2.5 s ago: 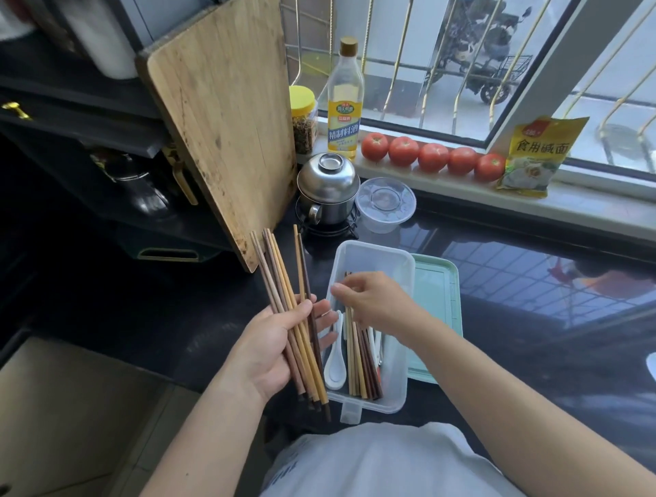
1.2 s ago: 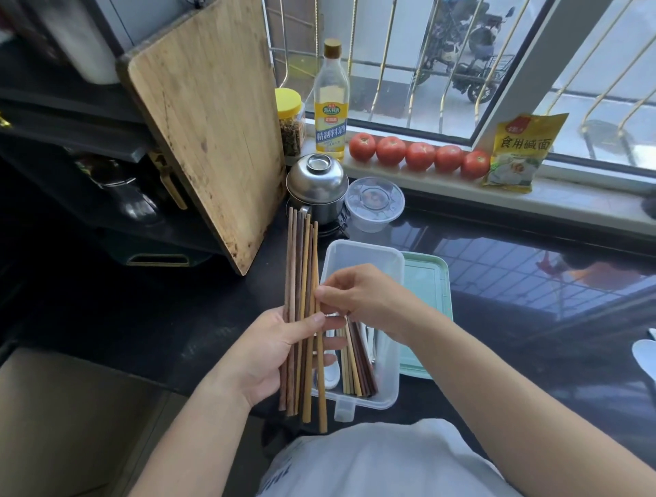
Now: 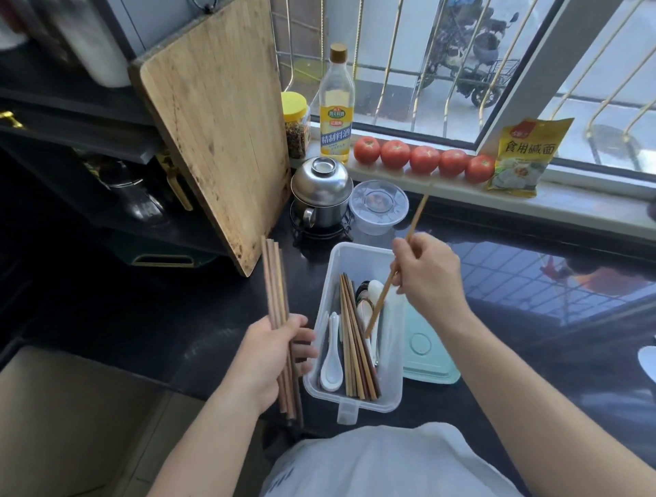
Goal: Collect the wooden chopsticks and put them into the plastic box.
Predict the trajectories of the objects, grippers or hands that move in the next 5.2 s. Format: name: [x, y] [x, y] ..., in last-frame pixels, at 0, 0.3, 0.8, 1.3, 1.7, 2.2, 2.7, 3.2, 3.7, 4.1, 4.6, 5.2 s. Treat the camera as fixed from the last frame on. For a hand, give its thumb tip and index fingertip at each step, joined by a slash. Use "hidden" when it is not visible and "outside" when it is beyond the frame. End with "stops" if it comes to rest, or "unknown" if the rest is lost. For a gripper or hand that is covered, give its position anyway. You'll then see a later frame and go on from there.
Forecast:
bunch of wooden chopsticks: [281, 328] [278, 327] [312, 320] [280, 324] [297, 324] [285, 317] [312, 316] [287, 324] [320, 310] [279, 315] [307, 313] [290, 312]
light wooden chopstick: [397, 266] [350, 323] hidden hidden hidden hidden hidden hidden hidden hidden hidden hidden
dark wooden chopstick: hidden hidden [329, 324] [361, 302] hidden hidden hidden hidden hidden hidden hidden hidden
light wooden chopstick: hidden hidden hidden [290, 318] [315, 321] [364, 309] hidden hidden hidden hidden hidden hidden
brown wooden chopstick: hidden hidden hidden hidden hidden hidden [325, 313] [362, 295] hidden hidden hidden hidden
dark wooden chopstick: hidden hidden hidden hidden hidden hidden hidden hidden [330, 308] [378, 291] hidden hidden
left hand: [299, 317]/[306, 321] [291, 317]/[297, 308] [331, 314]/[341, 309] [289, 311]/[303, 306] [317, 309]/[329, 304] [296, 295]/[307, 295] [326, 303]/[344, 304] [300, 309]/[310, 309] [334, 302]/[351, 303] [290, 298]/[303, 302] [315, 307]/[328, 310] [299, 304]/[311, 305]
right hand: [400, 240]/[398, 260] [350, 313]/[356, 320] [323, 297]/[322, 314] [357, 290]/[365, 302] [322, 288]/[318, 309] [358, 294]/[367, 306] [331, 285]/[336, 308] [364, 286]/[367, 302] [329, 285]/[324, 297] [376, 269]/[383, 285] [349, 277]/[350, 296] [355, 312]/[363, 322]

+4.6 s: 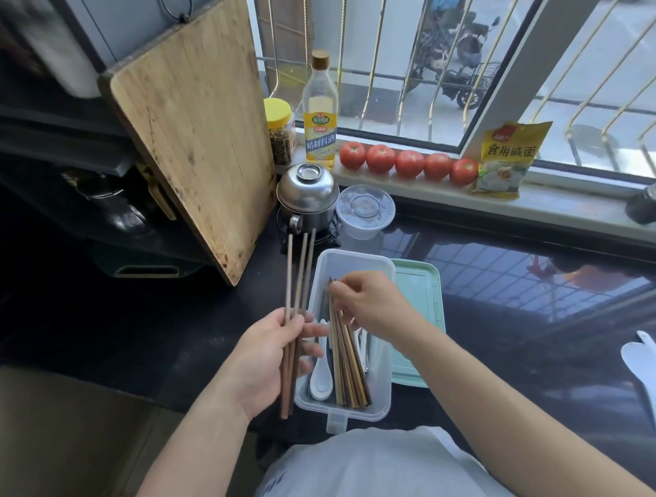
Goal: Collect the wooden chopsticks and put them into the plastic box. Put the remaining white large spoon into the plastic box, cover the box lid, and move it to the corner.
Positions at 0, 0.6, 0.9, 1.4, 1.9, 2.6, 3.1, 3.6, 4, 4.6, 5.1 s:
bunch of wooden chopsticks: [293, 324] [276, 323] [283, 327] [278, 320] [285, 327] hidden hidden hidden hidden hidden hidden
brown wooden chopstick: hidden hidden [288, 322] [366, 315] hidden hidden hidden hidden hidden hidden hidden
large white spoon: hidden hidden hidden hidden hidden hidden outside outside [630, 401] [442, 357] [345, 344]
white rice paddle: outside outside outside outside outside outside outside outside [637, 390] [516, 377] [481, 345]
left hand: [301, 317]/[315, 319] [285, 314]/[298, 315] [290, 326]/[305, 323] [287, 315]/[303, 325] [290, 324]/[303, 321] [276, 330]/[284, 320] [394, 339]/[407, 339] [567, 417]/[578, 425] [543, 426]/[551, 433] [425, 325]/[433, 334] [331, 349]/[340, 343]
right hand: [335, 285]/[336, 304] [343, 319]/[351, 329] [333, 297]/[337, 310] [359, 280]/[368, 297] [336, 304]/[348, 323] [354, 354]/[351, 355] [492, 334]/[483, 338] outside [610, 414]/[620, 407] [478, 355]/[475, 378] [469, 327]/[455, 331]

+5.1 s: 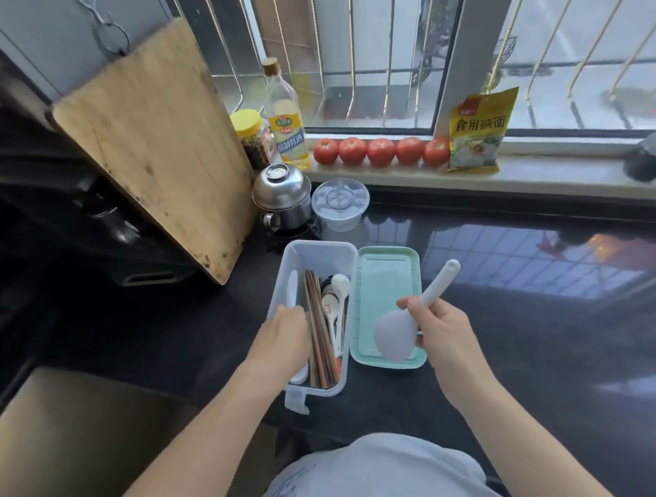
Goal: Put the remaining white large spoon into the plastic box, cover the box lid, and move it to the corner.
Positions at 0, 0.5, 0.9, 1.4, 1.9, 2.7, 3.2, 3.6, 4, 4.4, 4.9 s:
large white spoon: [293, 323] [303, 338] [302, 339] [302, 339] [302, 339] [302, 339] hidden hidden hidden hidden hidden
white rice paddle: [413, 313] [407, 288] [318, 267] [329, 314] [335, 316] [335, 316] hidden hidden hidden hidden hidden
clear plastic box: [313, 316] [313, 316] [313, 316] [313, 316] [317, 318] [414, 319] [461, 329] [476, 338] outside outside outside
mint green box lid: [387, 305] [387, 305] [387, 305] [387, 305] [394, 308] [429, 251] [474, 313] [489, 326] outside outside outside
left hand: [288, 330]/[300, 325] [303, 352]/[305, 333] [258, 314]/[275, 306] [259, 332]/[258, 313] [286, 338]/[265, 304] [396, 333]/[410, 324] [442, 316]/[439, 314] [479, 288]/[466, 252] outside/[650, 359] outside outside
right hand: [410, 298]/[397, 304] [401, 274]/[394, 291] [312, 255]/[326, 271] [316, 266]/[320, 277] [440, 335]/[437, 334] [464, 307]/[451, 265] [460, 392]/[460, 350] [494, 413]/[479, 373] outside outside outside

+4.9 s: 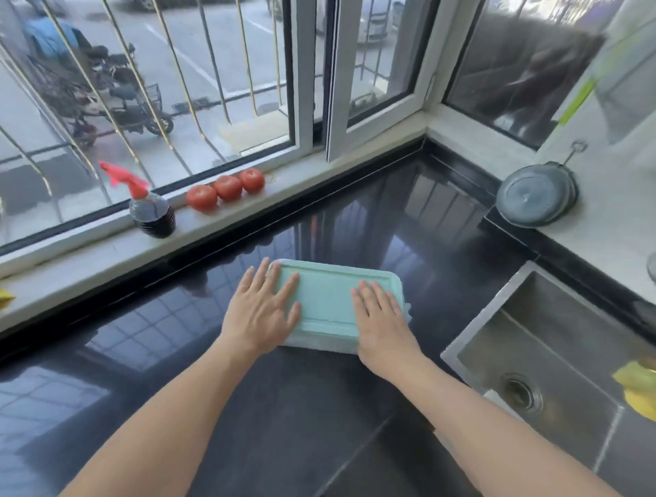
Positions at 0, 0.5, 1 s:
clear plastic box: [334, 314] [402, 201] [450, 150]
mint green box lid: [333, 298] [406, 182] [455, 131]
left hand: [297, 301]/[287, 276] [301, 237]/[299, 226] [349, 231]/[346, 228]
right hand: [369, 331]/[358, 284] [417, 208]/[422, 177] [458, 157]/[467, 131]

